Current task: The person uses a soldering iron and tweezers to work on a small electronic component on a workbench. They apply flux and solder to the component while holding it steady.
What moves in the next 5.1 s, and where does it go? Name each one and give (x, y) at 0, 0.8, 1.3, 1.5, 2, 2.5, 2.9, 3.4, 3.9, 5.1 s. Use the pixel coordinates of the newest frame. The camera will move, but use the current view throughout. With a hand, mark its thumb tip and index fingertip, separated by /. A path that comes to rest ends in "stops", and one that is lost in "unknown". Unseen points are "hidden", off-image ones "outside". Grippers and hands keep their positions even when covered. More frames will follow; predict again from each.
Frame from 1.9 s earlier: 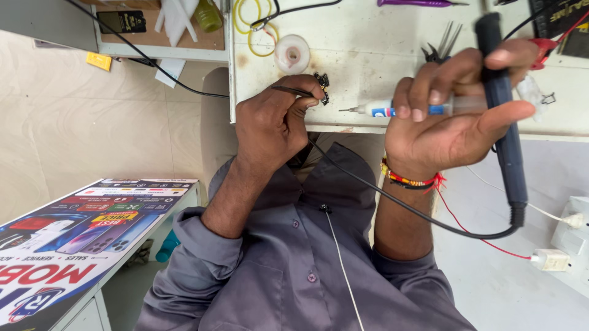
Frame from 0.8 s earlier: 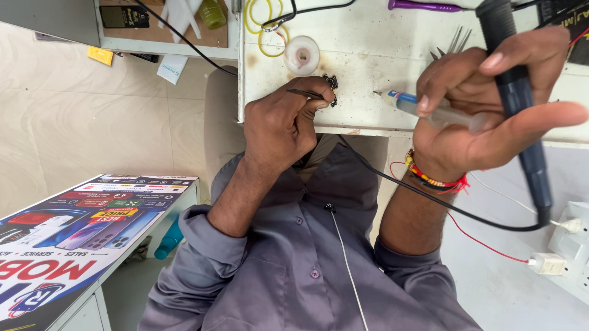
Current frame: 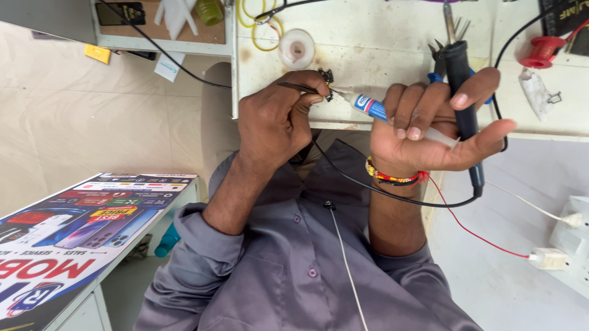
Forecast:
soldering iron: (465, 106) (462, 98) (462, 99) (462, 98) (463, 101) (465, 98) (466, 97) (464, 97) (558, 137) outside
flux syringe with blue label: (391, 115) (386, 111) (384, 111) (384, 111) (385, 113) (386, 112) (388, 110) (386, 111) (426, 131) hidden
left hand: (309, 87)/(296, 111) (309, 87)/(295, 111) (309, 87)/(296, 112) (309, 86)/(295, 111) (310, 85)/(297, 109) (310, 85)/(296, 109) (309, 86)/(295, 111) (310, 85)/(296, 111) (303, 101)/(298, 117) (310, 86)/(314, 85)
right hand: (511, 127)/(459, 104) (462, 113)/(462, 104) (456, 112)/(460, 104) (457, 111)/(461, 103) (459, 116)/(462, 109) (463, 112)/(463, 105) (466, 112)/(467, 104) (465, 111)/(465, 105) (564, 197)/(537, 157) outside

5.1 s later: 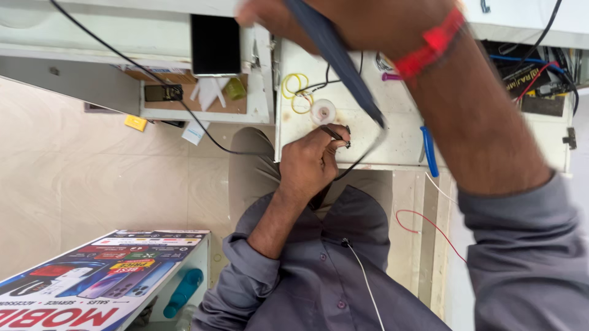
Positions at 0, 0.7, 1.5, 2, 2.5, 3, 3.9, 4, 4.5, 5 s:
soldering iron: (333, 51) (426, 197) (428, 185) (428, 185) (428, 185) (425, 186) (427, 185) (427, 185) (426, 185) (416, 194)
black tweezers: (332, 133) (337, 151) (332, 148) stops
left hand: (337, 137)/(341, 136) (342, 150)/(340, 161) (339, 147)/(338, 159) stops
right hand: (316, 60)/(305, 25) (405, 178)/(417, 164) (379, 165)/(389, 156) (380, 165)/(390, 157) (380, 165)/(390, 158) (379, 167)/(389, 158) (378, 166)/(389, 157) (378, 166)/(388, 157) (377, 166)/(388, 157) (376, 172)/(387, 161)

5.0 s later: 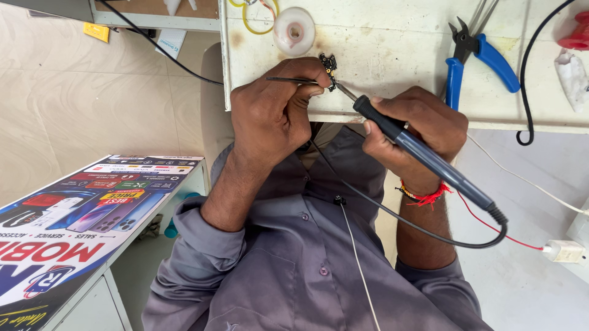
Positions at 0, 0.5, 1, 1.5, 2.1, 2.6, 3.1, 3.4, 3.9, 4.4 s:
left hand: (308, 75)/(302, 101) (309, 73)/(304, 93) (306, 74)/(307, 92) (306, 74)/(311, 88) stops

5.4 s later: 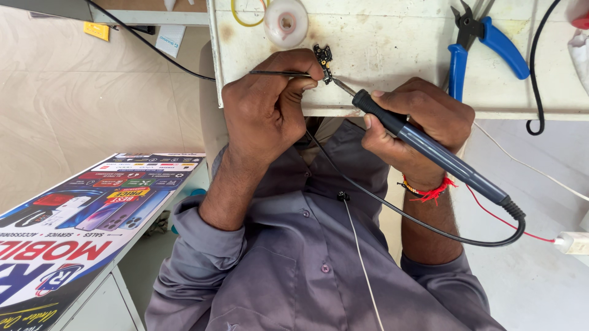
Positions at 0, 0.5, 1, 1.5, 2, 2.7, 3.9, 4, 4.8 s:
left hand: (301, 69)/(300, 87) (303, 69)/(303, 85) (304, 69)/(297, 91) (304, 69)/(297, 91) (304, 70)/(294, 92) (305, 69)/(293, 93) (306, 68)/(288, 97) (307, 69)/(289, 95) (306, 69)/(293, 93)

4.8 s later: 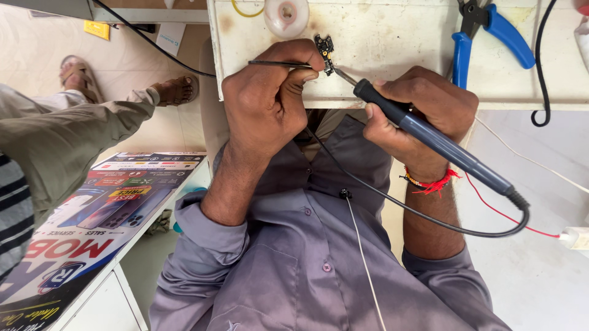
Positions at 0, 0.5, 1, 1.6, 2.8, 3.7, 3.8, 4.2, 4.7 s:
soldering iron: (427, 134) (447, 117) (439, 28) outside outside (458, 141) (448, 140) (444, 138) (442, 124)
black tweezers: (283, 64) (287, 70) (288, 71) (285, 71) (283, 79) (278, 74) (277, 76) (278, 75) (282, 72)
left hand: (306, 60)/(293, 85) (303, 68)/(296, 89) (302, 71)/(293, 91) (301, 75)/(291, 92) (305, 78)/(294, 96) (305, 69)/(303, 77) (305, 68)/(305, 76) (305, 65)/(304, 77) (301, 63)/(305, 74)
right hand: (369, 102)/(386, 87) (414, 73)/(440, 58) outside outside outside (420, 95)/(450, 92) (412, 93)/(443, 90) (401, 93)/(425, 86) (392, 78)/(412, 77)

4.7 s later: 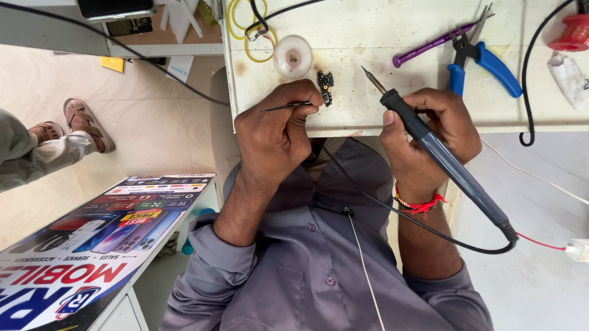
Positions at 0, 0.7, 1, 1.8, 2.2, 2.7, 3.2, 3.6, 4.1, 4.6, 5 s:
soldering iron: (435, 148) (417, 166) (414, 166) (443, 155) (451, 88) (448, 80) (449, 79) (447, 80) (466, 94) (495, 147) (390, 184)
left hand: (305, 97)/(308, 107) (304, 97)/(305, 108) (305, 98)/(307, 106) (301, 100)/(307, 108) (303, 102)/(306, 115) (305, 101)/(307, 113) (306, 101)/(309, 112) (306, 100)/(309, 113) (306, 101)/(309, 113) (308, 101)/(308, 115) (309, 101)/(304, 122)
right hand: (388, 107)/(406, 105) (359, 130)/(378, 122) (353, 130)/(374, 123) (393, 103)/(414, 98) (408, 37)/(427, 36) (408, 35)/(425, 32) (409, 31)/(426, 28) (404, 33)/(425, 32) (417, 42)/(433, 48) (444, 116)/(441, 117) (370, 152)/(392, 149)

